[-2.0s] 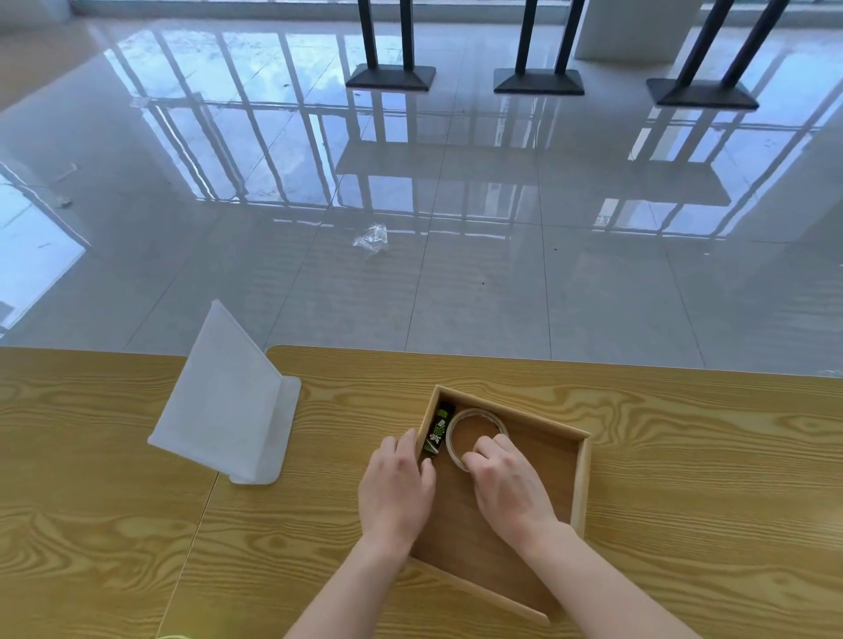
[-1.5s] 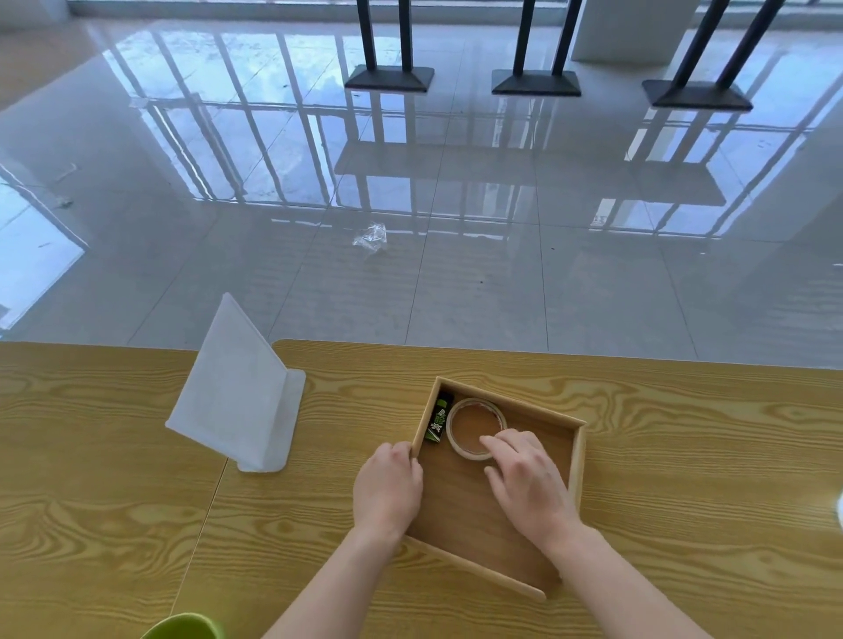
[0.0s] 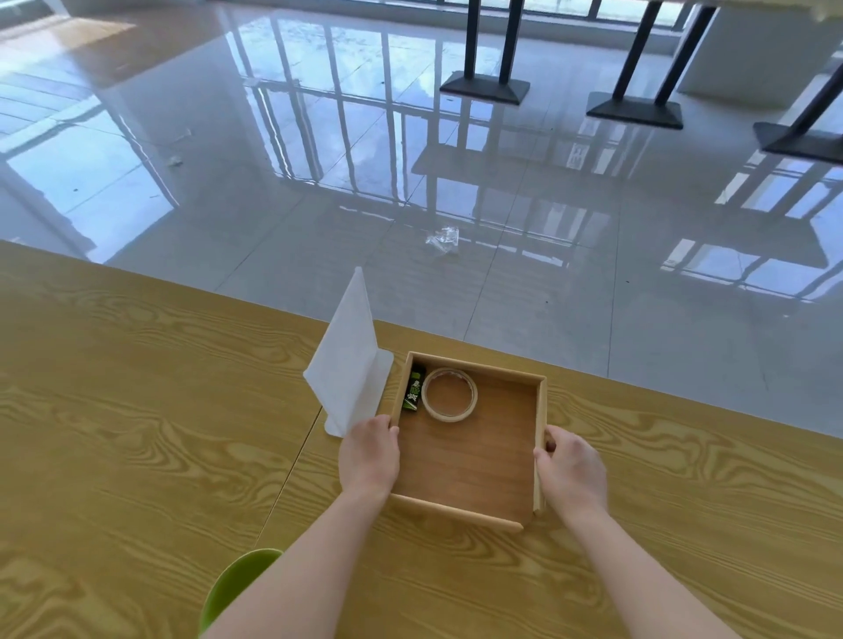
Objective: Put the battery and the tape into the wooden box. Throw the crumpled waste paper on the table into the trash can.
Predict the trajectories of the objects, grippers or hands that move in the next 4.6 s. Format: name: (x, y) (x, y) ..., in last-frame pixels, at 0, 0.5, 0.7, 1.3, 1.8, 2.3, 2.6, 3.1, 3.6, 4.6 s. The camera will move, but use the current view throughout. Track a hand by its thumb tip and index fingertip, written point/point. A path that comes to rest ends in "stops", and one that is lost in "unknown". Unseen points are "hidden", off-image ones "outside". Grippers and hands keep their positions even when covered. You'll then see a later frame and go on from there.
wooden box: (469, 439) (466, 433) (464, 434) (464, 433) (448, 419) stops
left hand: (389, 423)/(390, 445) (386, 415)/(388, 435) (384, 416)/(384, 436) (396, 428)/(391, 407) (461, 458)/(447, 394) (567, 504)/(561, 423) (609, 536)/(611, 440) outside/(825, 611) outside outside
right hand: (542, 449)/(538, 440) (536, 442)/(538, 431) (534, 445)/(534, 432) (533, 439)/(548, 420) (530, 467)/(545, 425) (642, 515)/(664, 459) (688, 557)/(725, 494) outside outside outside

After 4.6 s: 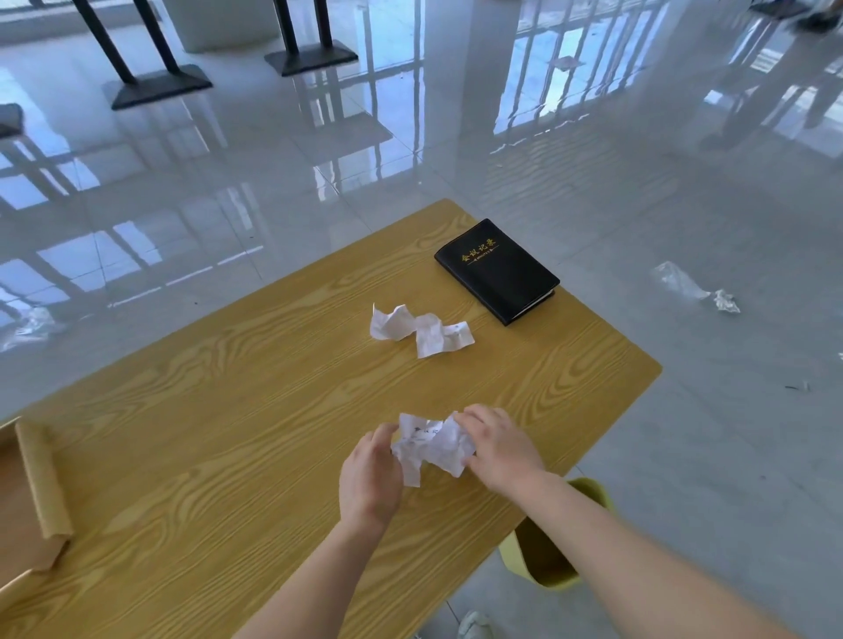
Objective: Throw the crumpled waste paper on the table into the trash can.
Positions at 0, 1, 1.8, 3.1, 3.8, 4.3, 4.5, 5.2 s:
crumpled printed paper: (414, 447) (485, 454) (558, 546) (536, 523) stops
crumpled white paper scrap: (450, 444) (541, 458) (620, 548) hidden (560, 537) stops
left hand: (385, 452)/(393, 421) (469, 471)/(482, 438) (591, 553)/(587, 537) (546, 526)/(543, 502) (594, 533)/(586, 503) (660, 551)/(641, 496) (623, 544)/(601, 478) (404, 424)/(375, 366)
right hand: (463, 454)/(455, 414) (562, 469)/(554, 469) (650, 557)/(647, 557) (589, 539)/(588, 533) (617, 539)/(615, 522) (685, 533)/(679, 490) (676, 518)/(661, 465) (493, 406)/(495, 365)

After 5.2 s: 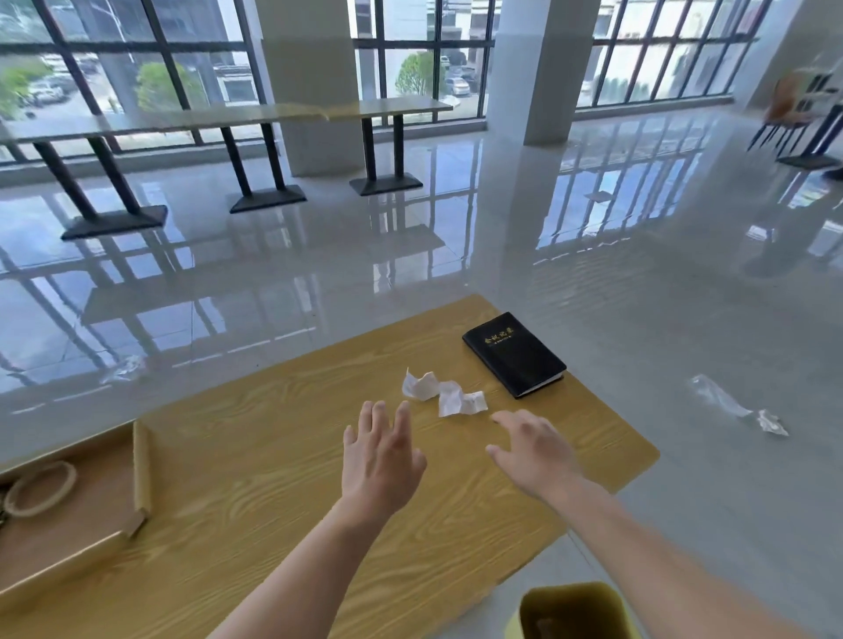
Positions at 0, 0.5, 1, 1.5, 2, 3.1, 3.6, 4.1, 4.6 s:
crumpled white paper: (420, 385) (420, 385) (427, 387) (428, 399) (424, 388) (482, 438) (576, 493) (627, 629) outside
crumpled white paper: (461, 401) (461, 401) (451, 400) (453, 409) (457, 394) (542, 463) (641, 522) (698, 633) outside
left hand: (418, 446)/(402, 398) (406, 404)/(396, 371) (422, 376)/(411, 358) (404, 384)/(412, 376) (401, 373)/(408, 361) (448, 425)/(466, 404) (558, 483)/(572, 456) (628, 615)/(632, 590) (560, 633)/(562, 615)
right hand: (487, 442)/(493, 412) (458, 392)/(455, 377) (451, 393)/(453, 375) (465, 401)/(455, 384) (465, 385)/(460, 373) (554, 465)/(554, 438) (665, 532)/(659, 500) (723, 637)/(712, 601) outside

